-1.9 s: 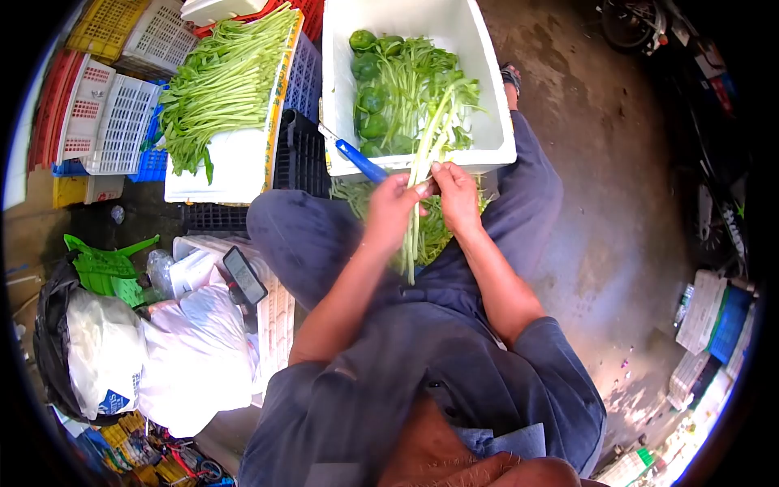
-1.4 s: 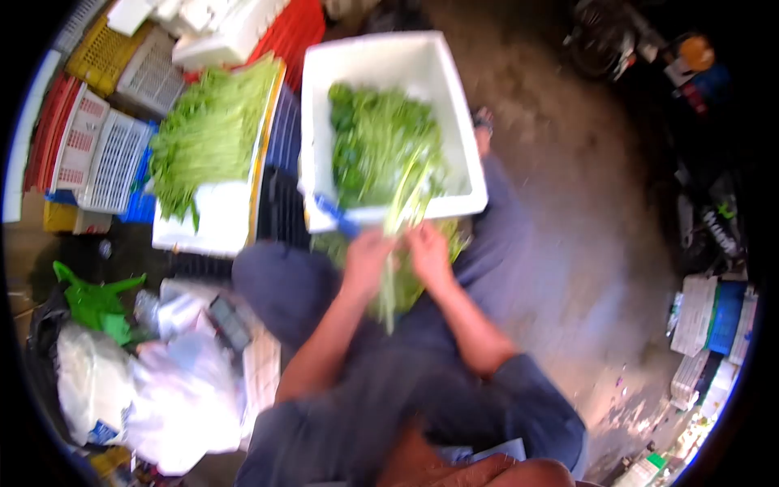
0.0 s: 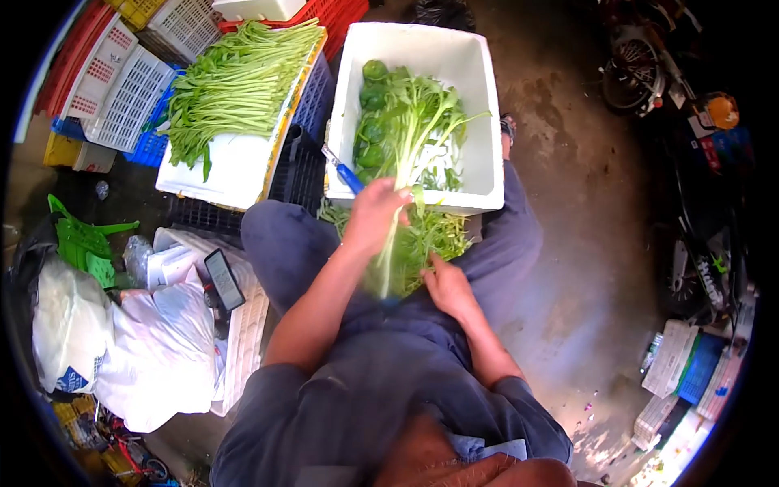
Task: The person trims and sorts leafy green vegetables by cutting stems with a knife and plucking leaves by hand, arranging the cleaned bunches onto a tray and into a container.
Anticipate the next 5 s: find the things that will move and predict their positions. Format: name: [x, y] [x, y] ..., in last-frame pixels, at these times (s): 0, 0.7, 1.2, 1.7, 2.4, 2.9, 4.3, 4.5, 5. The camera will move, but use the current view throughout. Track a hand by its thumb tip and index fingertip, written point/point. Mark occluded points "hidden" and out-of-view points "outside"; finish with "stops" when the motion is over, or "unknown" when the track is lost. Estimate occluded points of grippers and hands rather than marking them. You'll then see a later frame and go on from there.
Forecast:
bunch of water spinach stalks: [400, 183] [431, 198] [426, 198] [430, 205] [433, 216] [446, 215] [340, 102] [331, 99] [307, 78]
left hand: [405, 192]/[406, 187] [417, 211]/[429, 211] [410, 209]/[418, 210] [416, 218]/[423, 217] [423, 236]/[424, 231] [423, 241]/[421, 232] [345, 89]/[350, 92] [335, 93]/[338, 94] [318, 88]/[321, 93]
right hand: [426, 272]/[433, 255] [441, 192]/[441, 154] [428, 211]/[433, 215] [472, 205]/[468, 210] [463, 214]/[460, 208] [491, 196]/[484, 194] [445, 206]/[446, 211] [445, 148]/[446, 154] [427, 159]/[434, 164]

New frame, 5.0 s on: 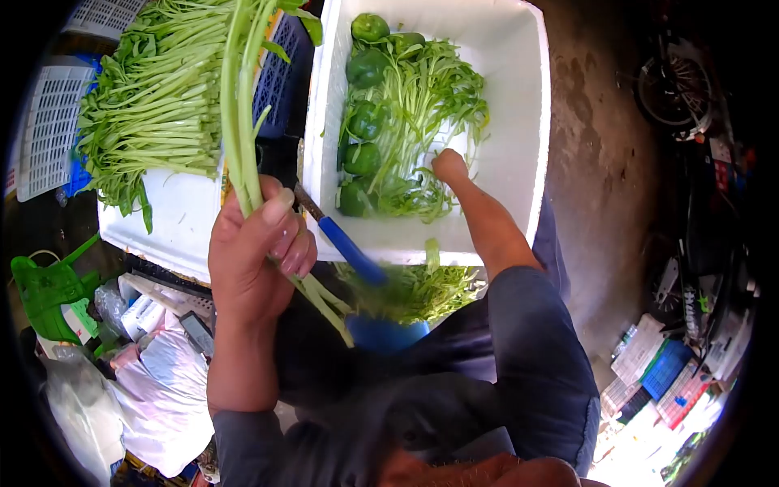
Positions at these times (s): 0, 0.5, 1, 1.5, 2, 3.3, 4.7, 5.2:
bunch of water spinach stalks: [243, 164] [254, 185] [390, 230] [356, 260] [384, 273] [406, 270] [296, 248] [218, 193]
left hand: [271, 195]/[281, 196] [296, 209]/[292, 195] [417, 256]/[419, 237] [373, 277]/[391, 265] [402, 291]/[412, 281] [428, 310]/[433, 289] [288, 235]/[313, 220] [254, 197]/[258, 187]
right hand: [434, 158]/[442, 162] [477, 143]/[472, 144] [426, 283]/[431, 264] [400, 332]/[400, 327] [468, 279]/[459, 256] [462, 260]/[465, 262] [454, 328]/[457, 310] [410, 152]/[421, 154]

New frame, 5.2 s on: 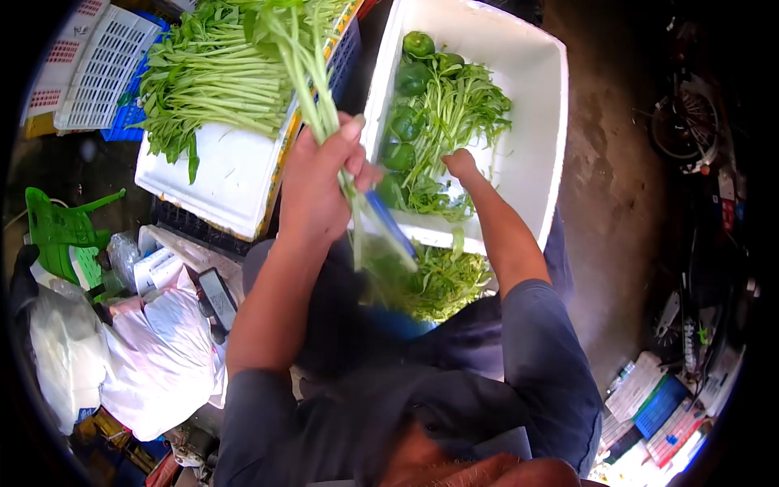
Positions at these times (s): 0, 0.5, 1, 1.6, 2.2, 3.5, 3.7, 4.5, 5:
bunch of water spinach stalks: [321, 116] [324, 109] [327, 106] [305, 108] [320, 124] [445, 212] [448, 213] [458, 224] [431, 208]
loose bunch of leafy green stalks: [450, 116] [443, 91] [446, 88] [469, 95] [489, 144] stops
left hand: [353, 123]/[352, 121] [339, 122]/[355, 115] [344, 124]/[359, 120] [325, 122]/[339, 114] [340, 127]/[347, 120] [467, 241]/[464, 229] [454, 236]/[452, 231] [465, 242]/[469, 236] [454, 218]/[455, 197]
right hand: [442, 158]/[451, 162] [420, 141]/[455, 135] [422, 127]/[460, 121] [475, 135]/[502, 118] [491, 171]/[498, 176] [471, 300]/[485, 272] [449, 310]/[460, 283] [431, 315]/[447, 284] [430, 308]/[428, 312]

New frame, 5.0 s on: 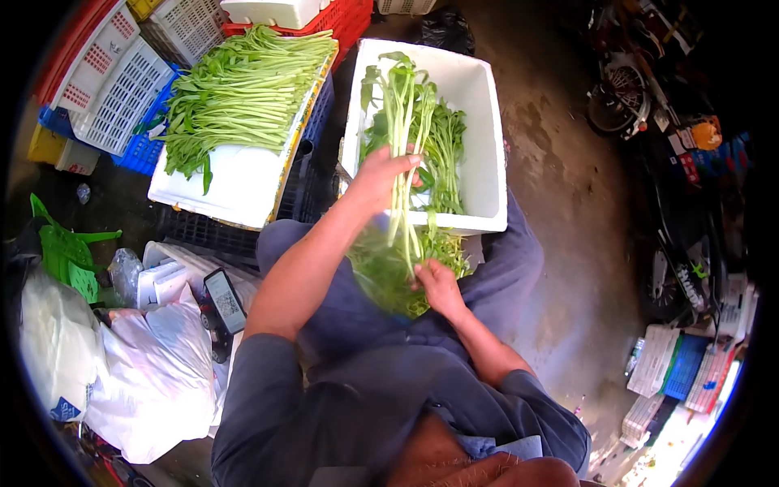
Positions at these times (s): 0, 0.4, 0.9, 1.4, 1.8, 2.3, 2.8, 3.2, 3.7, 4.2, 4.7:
bunch of water spinach stalks: [400, 158] [414, 154] [403, 150] [385, 156] [379, 141] [377, 146] [374, 142] [379, 139] [362, 126] [348, 116] [345, 120]
loose bunch of leafy green stalks: [446, 158] [446, 158] [446, 158] [446, 158] [446, 158] [446, 158] [446, 158] [446, 158] [446, 158] [439, 154] [439, 144]
left hand: [416, 158]/[415, 151] [430, 172]/[429, 162] [418, 159]/[415, 154] [388, 132]/[391, 126] [391, 128]/[393, 119] [392, 128]/[394, 121] [382, 128]/[386, 121] [391, 131]/[396, 126] [375, 120]/[377, 118] [358, 115]/[363, 111] [357, 114]/[360, 113]
right hand: [419, 270]/[418, 277] [445, 221]/[446, 211] [434, 218]/[432, 223] [419, 251]/[429, 241] [429, 250]/[433, 244] [420, 277]/[430, 268] [416, 242]/[407, 246] [422, 236]/[420, 237] [453, 178]/[458, 178] [437, 176]/[447, 178] [440, 154]/[439, 159]

